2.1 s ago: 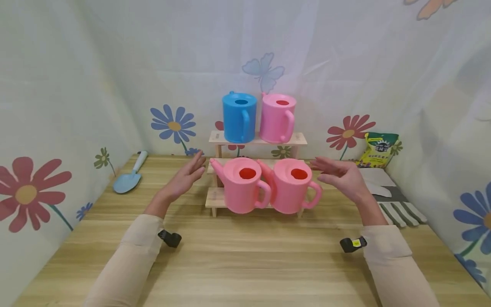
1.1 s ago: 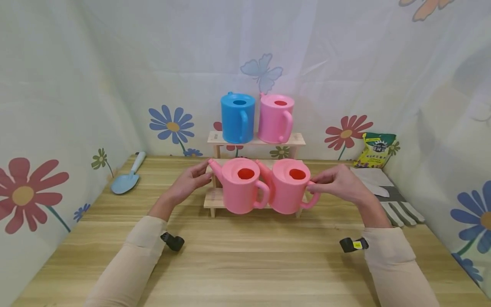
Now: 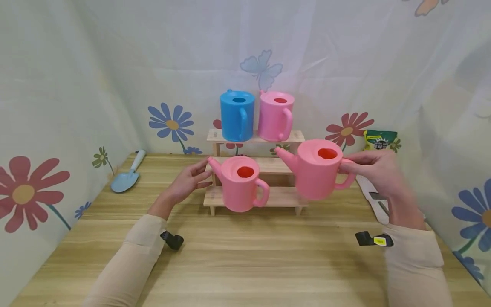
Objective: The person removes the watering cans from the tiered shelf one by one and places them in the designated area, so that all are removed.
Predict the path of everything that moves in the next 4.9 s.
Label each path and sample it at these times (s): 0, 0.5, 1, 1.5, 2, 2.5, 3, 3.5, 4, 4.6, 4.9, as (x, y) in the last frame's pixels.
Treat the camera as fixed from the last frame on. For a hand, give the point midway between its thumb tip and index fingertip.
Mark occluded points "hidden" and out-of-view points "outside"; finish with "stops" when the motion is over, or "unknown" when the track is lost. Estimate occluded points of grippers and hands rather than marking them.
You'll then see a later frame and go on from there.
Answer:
coral pink watering can: (317, 171) (352, 161) (335, 162) (321, 164) (314, 164) stops
right hand: (334, 160) (368, 154) (344, 158) (326, 162) (317, 161) (309, 161) (308, 161) (317, 153) (295, 149) (264, 171) (259, 177)

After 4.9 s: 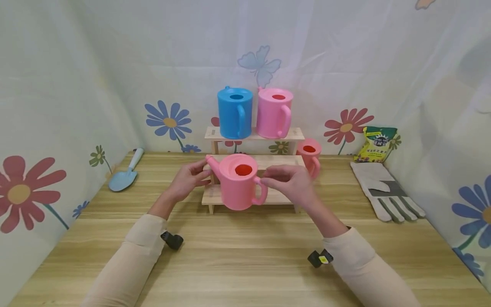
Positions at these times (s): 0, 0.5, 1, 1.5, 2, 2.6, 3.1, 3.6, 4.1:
coral pink watering can: (238, 182) (238, 182) (238, 182) (239, 179) (272, 156) (340, 127) (350, 134) (346, 148) (336, 159)
right hand: (257, 176) (249, 181) (249, 180) (254, 175) (291, 154) (359, 129) (360, 133) (352, 147) (339, 157)

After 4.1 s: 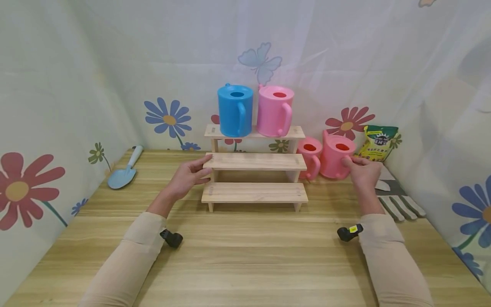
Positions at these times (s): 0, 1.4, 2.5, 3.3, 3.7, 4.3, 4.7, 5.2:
light pink watering can: (275, 111) (275, 111) (275, 111) (274, 111) (276, 111) (298, 118) (317, 134) (337, 154)
right hand: (339, 156) (339, 145) (300, 131) (278, 106) (281, 106) (306, 119) (330, 136) (346, 160)

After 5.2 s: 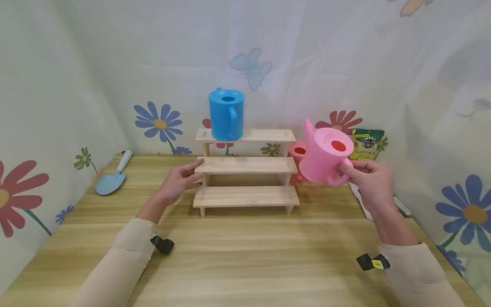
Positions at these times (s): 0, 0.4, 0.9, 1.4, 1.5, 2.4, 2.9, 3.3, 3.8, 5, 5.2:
light pink watering can: (326, 156) (327, 176) (320, 188) (316, 189) (315, 189) (315, 184) stops
blue watering can: (226, 115) (226, 115) (226, 115) (226, 115) (226, 115) (226, 115) (226, 115) (226, 115) (227, 114) (227, 111) (235, 108)
right hand: (335, 162) (335, 184) (328, 195) (322, 196) (322, 196) (331, 183) (293, 158) (249, 140) (227, 117) (231, 108) (240, 107)

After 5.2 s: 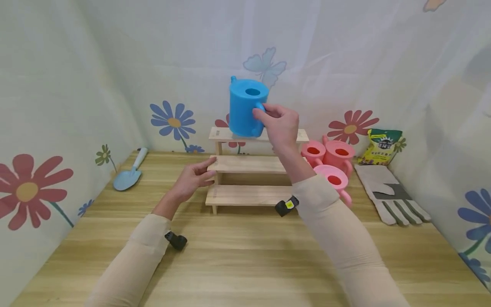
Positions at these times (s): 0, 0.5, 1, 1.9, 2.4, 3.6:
blue watering can: (248, 107) (278, 119) (321, 132) (367, 148) (373, 163) (362, 191)
right hand: (253, 107) (288, 119) (338, 134) (381, 150) (386, 165) (374, 191)

